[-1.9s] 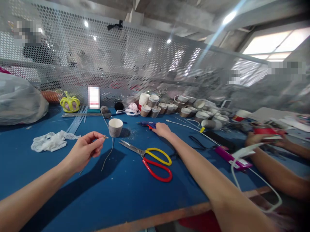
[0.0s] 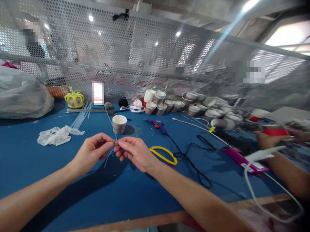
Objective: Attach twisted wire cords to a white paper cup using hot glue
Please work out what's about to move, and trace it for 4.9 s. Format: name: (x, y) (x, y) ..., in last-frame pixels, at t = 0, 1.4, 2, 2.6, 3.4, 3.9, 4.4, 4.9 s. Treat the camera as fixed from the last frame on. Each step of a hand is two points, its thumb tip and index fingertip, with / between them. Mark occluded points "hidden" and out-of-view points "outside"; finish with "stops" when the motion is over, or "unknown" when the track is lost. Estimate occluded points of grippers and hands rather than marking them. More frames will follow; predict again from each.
left hand: (115, 143)/(112, 143) (114, 143)/(111, 144) (114, 142)/(111, 144) (113, 143)/(111, 144) (113, 143)/(108, 144) (115, 146)/(107, 144) (118, 145)/(112, 154) (115, 141)/(113, 147)
right hand: (118, 141)/(116, 145) (123, 135)/(114, 139) (124, 133)/(115, 138) (122, 134)/(112, 140) (121, 136)/(111, 141) (116, 140)/(111, 144) (121, 135)/(112, 143) (123, 133)/(113, 138)

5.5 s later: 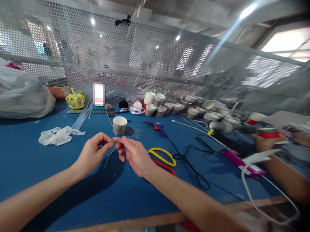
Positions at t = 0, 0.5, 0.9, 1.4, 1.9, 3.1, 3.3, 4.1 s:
left hand: (113, 142)/(111, 145) (112, 142)/(109, 145) (111, 142)/(108, 145) (118, 144)/(113, 151) (115, 142)/(114, 148) (111, 142)/(111, 148) stops
right hand: (122, 135)/(113, 138) (121, 137)/(112, 139) (119, 141)/(112, 139) (118, 140)/(116, 141) (120, 139)/(114, 138) (118, 141)/(115, 140) (119, 139)/(115, 141) (119, 139)/(122, 143)

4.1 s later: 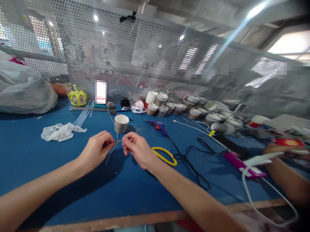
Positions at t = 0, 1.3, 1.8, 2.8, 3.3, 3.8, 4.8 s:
right hand: (122, 137)/(124, 141) (124, 133)/(124, 154) (119, 139)/(121, 149) (116, 144)/(123, 148) (116, 145)/(123, 150) (117, 145)/(124, 148) (123, 138)/(127, 142)

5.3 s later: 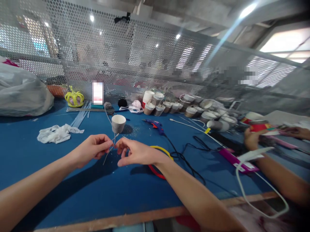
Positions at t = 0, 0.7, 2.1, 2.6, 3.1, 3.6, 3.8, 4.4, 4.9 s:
short grey twisted wire cord: (114, 140) (115, 146) (114, 143) (115, 143) (116, 141) (113, 147) (113, 142) (112, 134) (112, 134)
left hand: (116, 142)/(109, 148) (116, 142)/(113, 151) (114, 143)/(115, 151) (117, 142)/(118, 150) (119, 145)/(119, 154) (114, 142)/(115, 148) (115, 143)/(112, 148) (113, 138)/(111, 142) (112, 137)/(110, 141)
right hand: (117, 162)/(117, 150) (117, 143)/(118, 147) (116, 140)/(121, 142) (117, 139)/(122, 142) (122, 133)/(128, 137) (117, 140)/(120, 140) (120, 137)/(121, 137) (121, 134)/(121, 141) (124, 132)/(122, 132)

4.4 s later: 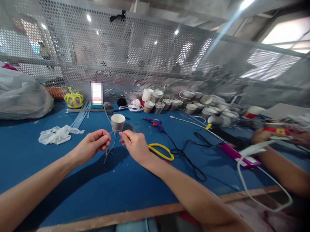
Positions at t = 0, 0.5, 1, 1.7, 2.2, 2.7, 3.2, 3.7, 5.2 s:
short grey twisted wire cord: (110, 133) (110, 133) (107, 131) (117, 150) (113, 141) (115, 143) (114, 149) (114, 146) (113, 145)
left hand: (111, 137)/(110, 141) (111, 136)/(109, 140) (105, 130)/(107, 133) (110, 138)/(112, 143) (106, 131)/(108, 134) (106, 132)/(106, 136) (107, 135)/(106, 140) (107, 135)/(106, 137) (106, 133)/(104, 133)
right hand: (120, 133)/(120, 140) (123, 131)/(121, 131) (115, 139)/(115, 141) (123, 130)/(126, 136) (125, 129)/(119, 134) (127, 128)/(126, 137) (122, 132)/(125, 142) (123, 131)/(124, 138) (121, 133)/(122, 135)

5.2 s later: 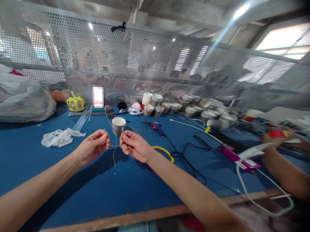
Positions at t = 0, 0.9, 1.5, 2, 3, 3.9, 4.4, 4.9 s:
short grey twisted wire cord: (114, 147) (112, 142) (107, 147) (111, 150) (106, 137) (114, 133) (113, 128) (115, 134)
left hand: (108, 135)/(106, 136) (111, 138)/(112, 140) (112, 139)/(111, 144) (116, 147)/(114, 151) (109, 135)/(107, 140) (112, 129)/(113, 134) (113, 131)/(115, 131) (116, 135)/(116, 140)
right hand: (123, 136)/(123, 138) (122, 135)/(122, 138) (126, 129)/(121, 132) (118, 148)/(116, 149) (113, 148)/(113, 145) (115, 147)/(114, 149) (152, 121)/(155, 122) (156, 125)/(157, 123)

